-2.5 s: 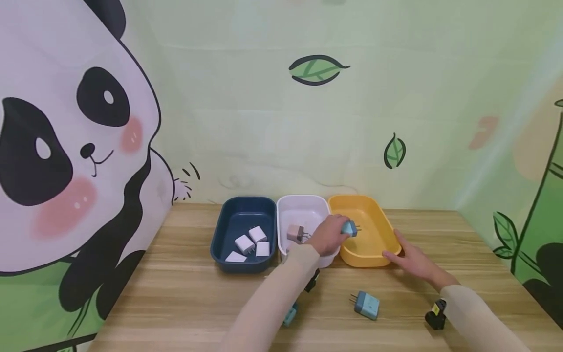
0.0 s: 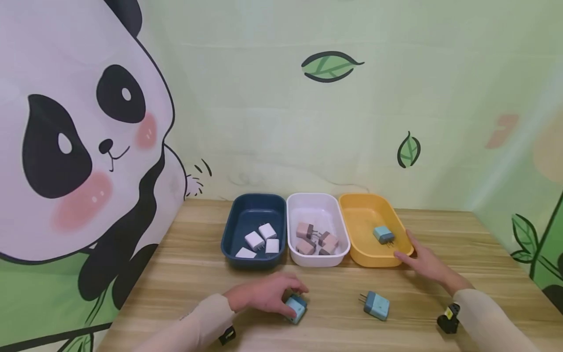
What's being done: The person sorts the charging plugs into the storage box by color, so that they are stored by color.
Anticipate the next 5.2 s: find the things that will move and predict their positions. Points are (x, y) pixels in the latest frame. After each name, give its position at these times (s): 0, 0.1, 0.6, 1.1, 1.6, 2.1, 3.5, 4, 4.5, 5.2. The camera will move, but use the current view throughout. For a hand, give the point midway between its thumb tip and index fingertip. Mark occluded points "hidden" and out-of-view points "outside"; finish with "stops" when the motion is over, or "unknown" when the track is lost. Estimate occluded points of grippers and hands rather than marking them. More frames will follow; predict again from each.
blue charging plug: (296, 308) (296, 308) (295, 307) (297, 299) (313, 287) (337, 272) (363, 243) stops
left hand: (299, 293) (299, 294) (297, 300) (299, 290) (315, 278) (338, 265) (360, 236) (360, 231) (359, 232) (347, 221)

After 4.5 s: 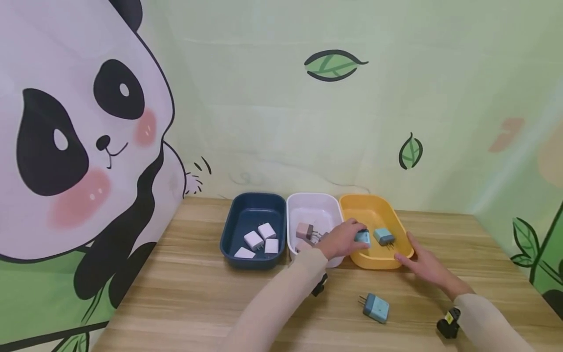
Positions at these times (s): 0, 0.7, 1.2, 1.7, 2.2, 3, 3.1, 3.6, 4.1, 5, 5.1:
blue charging plug: (376, 308) (376, 308) (376, 308) (376, 308) (376, 308) (376, 308) (376, 308) (377, 308) (370, 306) (359, 281) (358, 277)
left hand: (359, 232) (347, 221) (341, 230) (351, 258) (360, 283) (367, 294) (367, 295) (366, 297) (360, 295) (349, 272) (349, 268)

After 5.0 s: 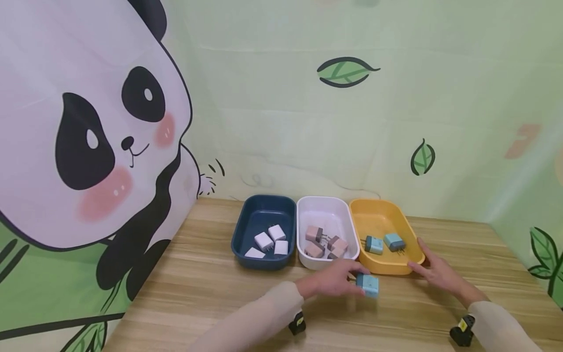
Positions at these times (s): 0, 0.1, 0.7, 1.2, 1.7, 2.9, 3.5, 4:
blue charging plug: (368, 285) (367, 281) (370, 260) (369, 250) (376, 251) (381, 251) (379, 254) (379, 255)
left hand: (358, 276) (358, 271) (361, 253) (360, 243) (367, 243) (372, 244) (365, 246) (347, 253)

